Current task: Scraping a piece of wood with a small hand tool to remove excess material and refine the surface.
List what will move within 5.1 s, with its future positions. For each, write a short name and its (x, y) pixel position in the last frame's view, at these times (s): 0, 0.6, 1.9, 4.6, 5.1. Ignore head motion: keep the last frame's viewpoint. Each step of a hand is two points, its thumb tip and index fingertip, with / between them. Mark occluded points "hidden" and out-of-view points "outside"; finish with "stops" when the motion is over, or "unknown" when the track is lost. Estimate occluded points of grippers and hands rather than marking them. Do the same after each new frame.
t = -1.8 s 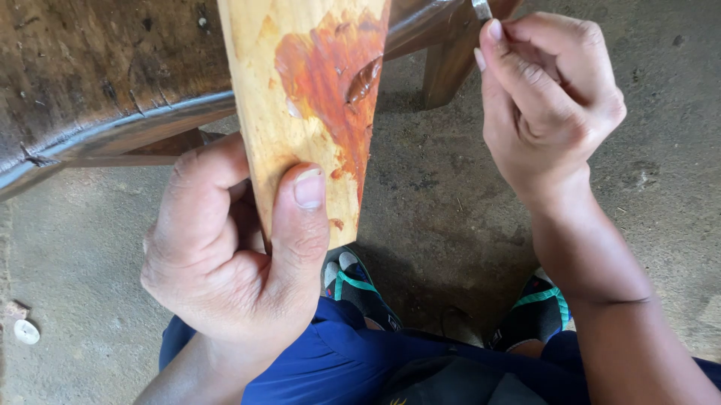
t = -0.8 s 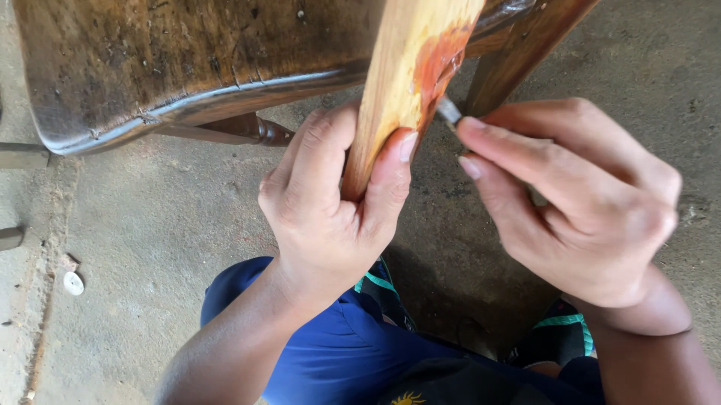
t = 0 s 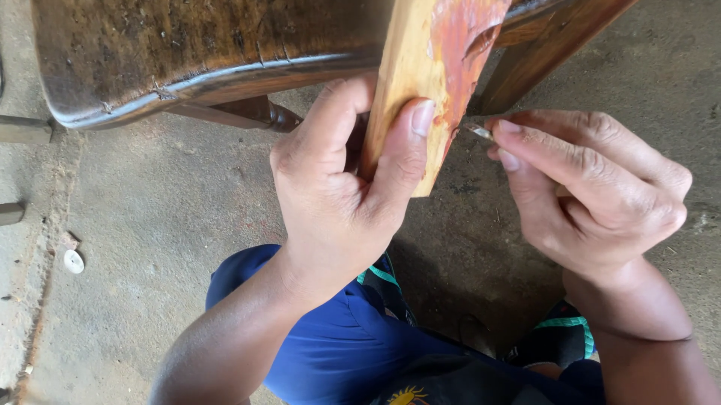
pale wooden slat with reddish filler: (437, 70) (439, 60) (440, 67) (391, 53) (398, 59)
small chisel with yellow handle: (480, 132) (575, 63) (611, 24) outside (591, 20)
left hand: (419, 111)/(404, 127) (414, 122)/(399, 113) (419, 141)/(401, 119) (357, 103)/(359, 108) (375, 105)/(372, 104)
right hand: (509, 133)/(505, 127) (591, 84)/(587, 68) (601, 46)/(612, 28) outside (592, 48)/(593, 33)

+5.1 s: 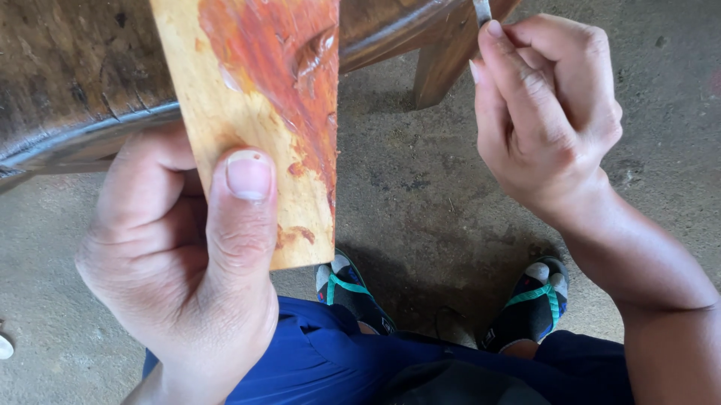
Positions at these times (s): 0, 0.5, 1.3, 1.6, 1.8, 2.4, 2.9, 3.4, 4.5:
pale wooden slat with reddish filler: (261, 96) (277, 91) (308, 105) (304, 122) (285, 130) (297, 135) (288, 119) (287, 122) (339, 113)
small chisel with yellow handle: (483, 13) (458, 72) (360, 197) (383, 195) (381, 189) (385, 194) (488, 34) (475, 33) (447, 141)
left hand: (240, 160)/(248, 150) (273, 167)/(265, 143) (313, 191)/(274, 174) (284, 200)/(285, 209) (261, 198)/(272, 228) (287, 202)/(279, 198) (286, 208)/(261, 190) (284, 210)/(258, 172) (326, 205)/(289, 193)
right hand: (492, 42)/(487, 28) (469, 102)/(472, 84) (394, 227)/(377, 213) (390, 211)/(399, 202) (394, 194)/(399, 199) (409, 185)/(402, 194) (507, 40)/(497, 39) (492, 40)/(486, 37) (465, 154)/(465, 146)

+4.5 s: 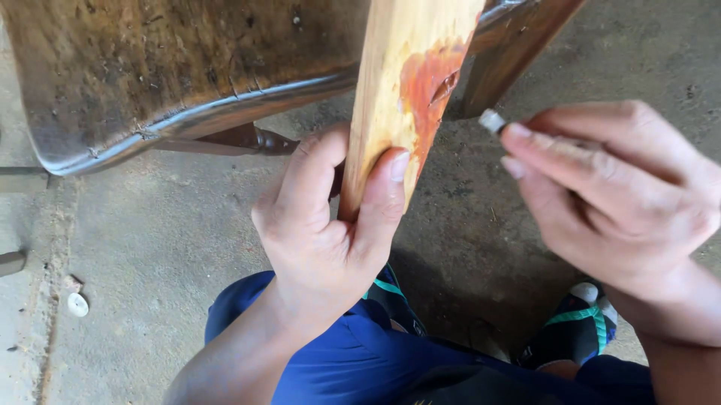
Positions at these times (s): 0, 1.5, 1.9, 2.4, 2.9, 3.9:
pale wooden slat with reddish filler: (411, 88) (394, 87) (388, 90) (390, 101) (398, 109) (379, 110)
small chisel with yellow handle: (495, 124) (455, 141) (454, 140) (442, 147) (534, 62) (581, 72)
left hand: (394, 160)/(364, 151) (368, 135)/(370, 148) (368, 143)/(366, 159) (379, 147)/(364, 164) (382, 175)/(370, 151) (365, 180)/(351, 155)
right hand: (510, 137)/(511, 126) (459, 163)/(473, 129) (476, 131)/(471, 125) (468, 133)/(457, 142) (546, 69)/(540, 60) (550, 44)/(537, 50)

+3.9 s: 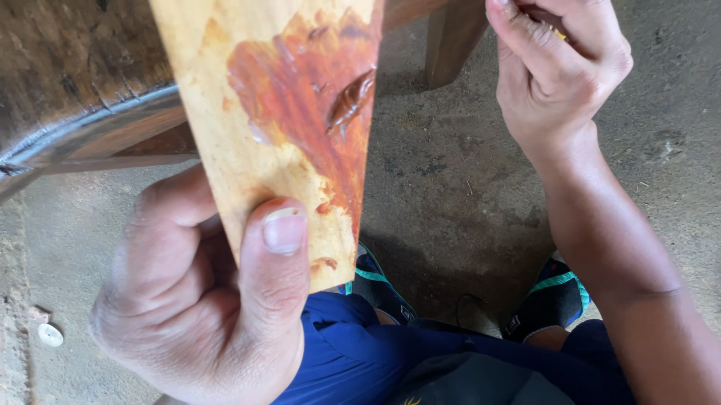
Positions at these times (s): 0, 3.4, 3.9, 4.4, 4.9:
pale wooden slat with reddish filler: (284, 113) (256, 117) (244, 103) (212, 67) hidden
small chisel with yellow handle: (546, 27) hidden (501, 154) (463, 22) (402, 152)
left hand: (276, 213)/(261, 174) (211, 193)/(217, 189) unknown

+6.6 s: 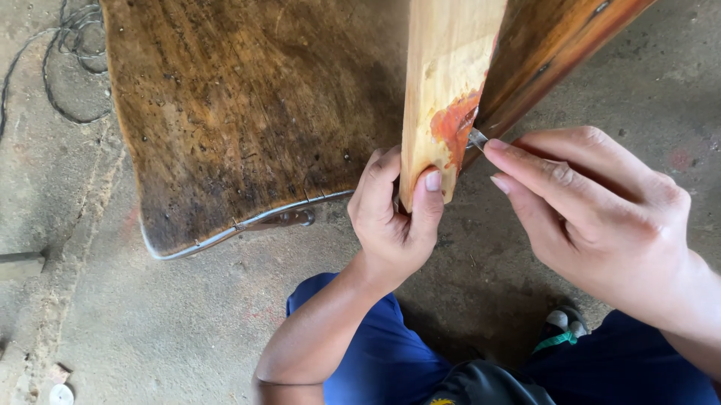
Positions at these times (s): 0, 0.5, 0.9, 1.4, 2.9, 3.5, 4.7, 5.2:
pale wooden slat with reddish filler: (445, 92) (445, 115) (455, 131) (451, 138) (435, 132) (431, 128) (382, 123) (387, 124)
small chisel with yellow handle: (479, 139) (505, 165) (480, 185) (495, 182) (573, 85) (575, 125) hidden hidden
left hand: (431, 179)/(418, 156) (428, 186)/(426, 175) (428, 200)/(435, 192) (428, 203)/(427, 199) (425, 211)/(419, 202) (425, 212)/(418, 196) (379, 173)/(374, 164) (383, 174)/(378, 164)
right hand: (506, 157)/(493, 148) (513, 182)/(514, 173) (506, 188)/(494, 195) (530, 174)/(510, 183) (590, 88)/(583, 95) (565, 125)/(588, 106) unknown

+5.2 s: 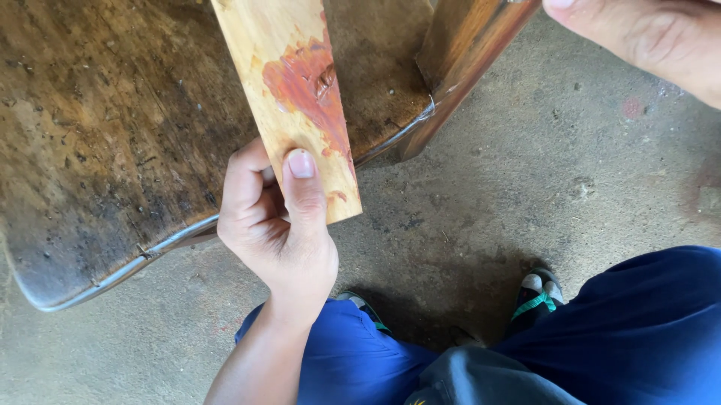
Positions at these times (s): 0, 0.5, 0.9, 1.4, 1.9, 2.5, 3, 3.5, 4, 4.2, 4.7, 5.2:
pale wooden slat with reddish filler: (293, 92) (298, 88) (305, 84) (302, 84) (321, 88) (349, 114) (376, 121) (353, 126) (339, 128) (349, 134) (345, 128) (362, 133)
small chisel with yellow handle: hidden outside (553, 27) (542, 31) (583, 110) (451, 197) (416, 152) (422, 172) (416, 179) (404, 179) (417, 175) (498, 239)
left hand: (297, 160)/(295, 148) (306, 161)/(307, 157) (319, 171)/(318, 166) (316, 170)/(316, 166) (334, 180)/(328, 166) (355, 191)/(337, 168) (375, 200)/(355, 181) (354, 200)/(334, 181) (339, 199)/(327, 176) (333, 199)/(348, 191) (338, 197)/(335, 180) (342, 193)/(352, 178)

